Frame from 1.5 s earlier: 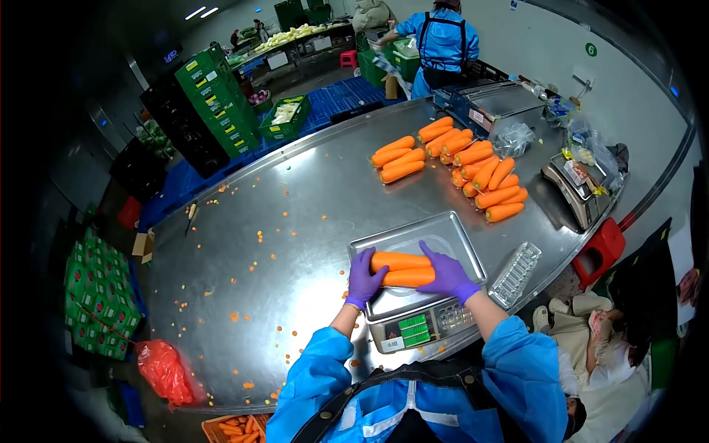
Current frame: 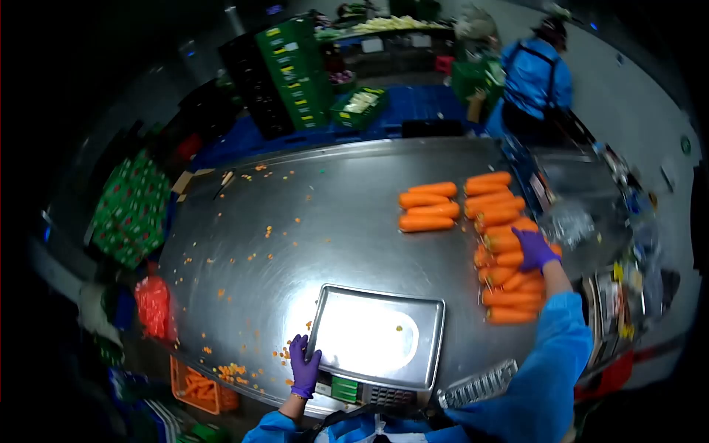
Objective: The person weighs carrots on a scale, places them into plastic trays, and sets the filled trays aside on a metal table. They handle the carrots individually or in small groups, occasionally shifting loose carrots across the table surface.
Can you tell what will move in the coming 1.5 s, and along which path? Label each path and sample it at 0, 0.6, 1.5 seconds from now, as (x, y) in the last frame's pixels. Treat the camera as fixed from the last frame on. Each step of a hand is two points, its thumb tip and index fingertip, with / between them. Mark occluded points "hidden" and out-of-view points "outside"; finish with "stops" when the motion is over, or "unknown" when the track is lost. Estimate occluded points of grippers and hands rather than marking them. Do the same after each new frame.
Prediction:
tray of carrots: (512, 236) (502, 263) hidden
left hand: (318, 354)/(305, 338) (302, 362)/(290, 350) (180, 417)/(172, 413)
right hand: (519, 267)/(512, 228) (483, 298)/(475, 258) (182, 387)/(177, 379)

